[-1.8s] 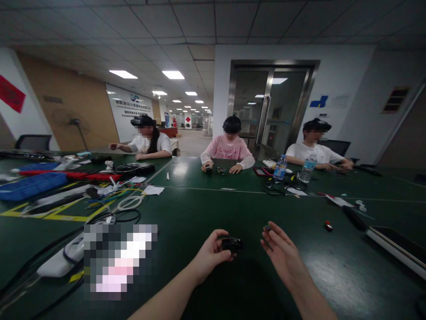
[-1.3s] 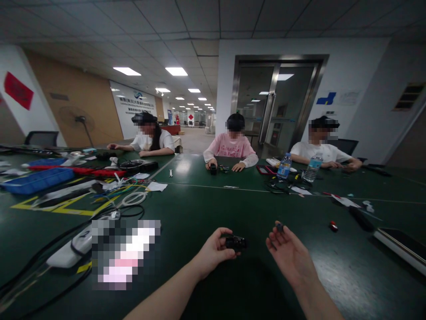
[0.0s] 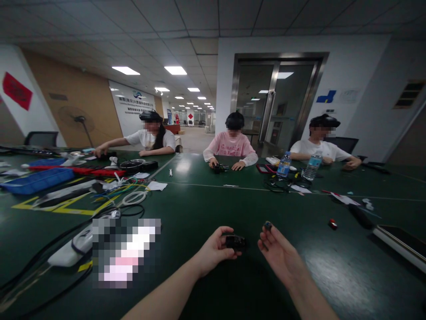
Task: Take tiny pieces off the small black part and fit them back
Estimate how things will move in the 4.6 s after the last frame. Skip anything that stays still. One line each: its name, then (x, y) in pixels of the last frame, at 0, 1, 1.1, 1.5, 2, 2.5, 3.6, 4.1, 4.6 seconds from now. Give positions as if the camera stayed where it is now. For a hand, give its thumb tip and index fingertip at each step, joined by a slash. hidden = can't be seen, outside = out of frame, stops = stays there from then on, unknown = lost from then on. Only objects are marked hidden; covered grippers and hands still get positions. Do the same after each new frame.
tiny dark metallic piece: (268, 226) (242, 238) (240, 243) (237, 247) (239, 246) hidden hidden hidden hidden
right hand: (271, 228)/(268, 224) (246, 242)/(243, 233) (241, 248)/(238, 240) (241, 253)/(235, 246) (242, 251)/(236, 243) (241, 253)/(236, 246) (242, 253)/(236, 245) stops

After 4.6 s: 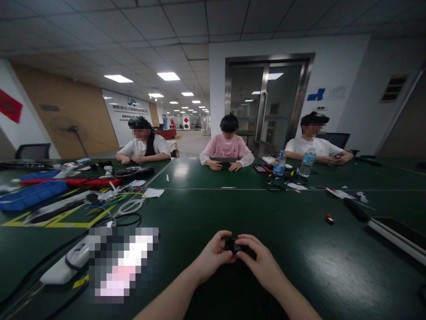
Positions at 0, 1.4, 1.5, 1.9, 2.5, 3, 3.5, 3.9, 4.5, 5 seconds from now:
right hand: (240, 253)/(234, 245) (241, 256)/(236, 237) (241, 256)/(236, 238) (243, 251)/(239, 236) (242, 250)/(238, 237) (243, 247)/(239, 238) (243, 249)/(236, 241) (244, 245)/(241, 248) (242, 247)/(240, 246) (241, 247)/(240, 238)

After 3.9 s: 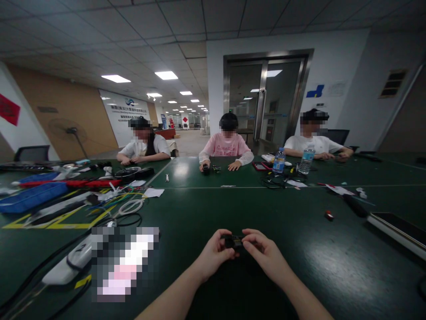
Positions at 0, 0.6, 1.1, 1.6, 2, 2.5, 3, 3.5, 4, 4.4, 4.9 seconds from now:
tiny dark metallic piece: hidden hidden hidden hidden hidden hidden hidden hidden (239, 245) (244, 237) (256, 226)
right hand: (244, 242)/(241, 245) (242, 244)/(241, 244) (241, 244)/(240, 236) (239, 242)/(239, 235) (240, 241)/(239, 235) (240, 242)/(238, 236) (239, 252)/(234, 242) (240, 252)/(235, 242) (240, 250)/(235, 242) (245, 241)/(242, 232) (258, 231)/(258, 220)

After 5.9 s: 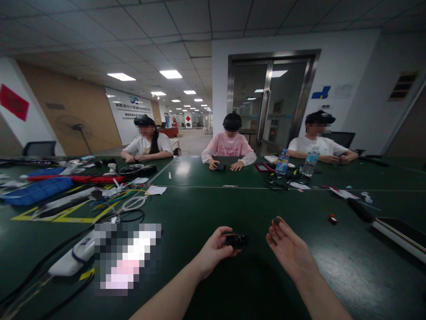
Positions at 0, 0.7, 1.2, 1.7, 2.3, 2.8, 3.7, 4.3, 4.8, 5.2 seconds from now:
tiny dark metallic piece: (276, 220) (267, 222) (239, 245) (239, 247) hidden hidden hidden hidden hidden hidden
left hand: (234, 250)/(232, 231) (236, 252)/(233, 233) (236, 253)/(233, 233) (236, 253)/(233, 233) (236, 250)/(232, 232) (238, 250)/(233, 231) (238, 250)/(233, 234) (237, 254)/(234, 236) (240, 260)/(236, 241) (239, 258)/(237, 241)
right hand: (279, 224)/(279, 218) (269, 226)/(268, 220) (242, 249)/(240, 240) (242, 252)/(239, 246) (243, 252)/(241, 234) (243, 251)/(241, 234) (244, 247)/(239, 234) (244, 247)/(237, 239) (243, 253)/(237, 244) (243, 254)/(238, 246)

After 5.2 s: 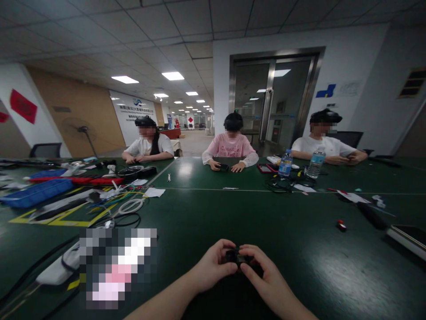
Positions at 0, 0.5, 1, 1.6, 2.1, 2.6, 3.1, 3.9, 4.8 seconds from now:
right hand: (243, 265)/(237, 256) (242, 266)/(237, 258) (243, 271)/(238, 261) stops

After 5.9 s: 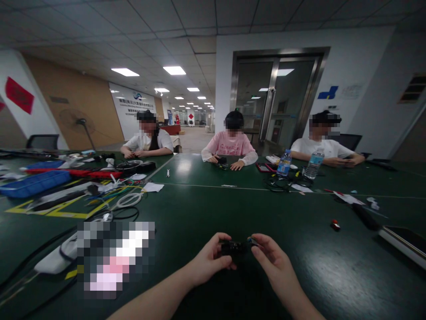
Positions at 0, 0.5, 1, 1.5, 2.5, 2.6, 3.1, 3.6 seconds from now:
tiny dark metallic piece: (250, 241) (263, 234) (263, 235) (253, 240) (238, 256) (238, 255) hidden hidden
right hand: (252, 246)/(250, 237) (267, 237)/(265, 226) (266, 238)/(264, 229) (254, 245)/(252, 234) (242, 266)/(236, 251) (242, 266)/(237, 248) (243, 268)/(235, 254) (241, 267)/(235, 249)

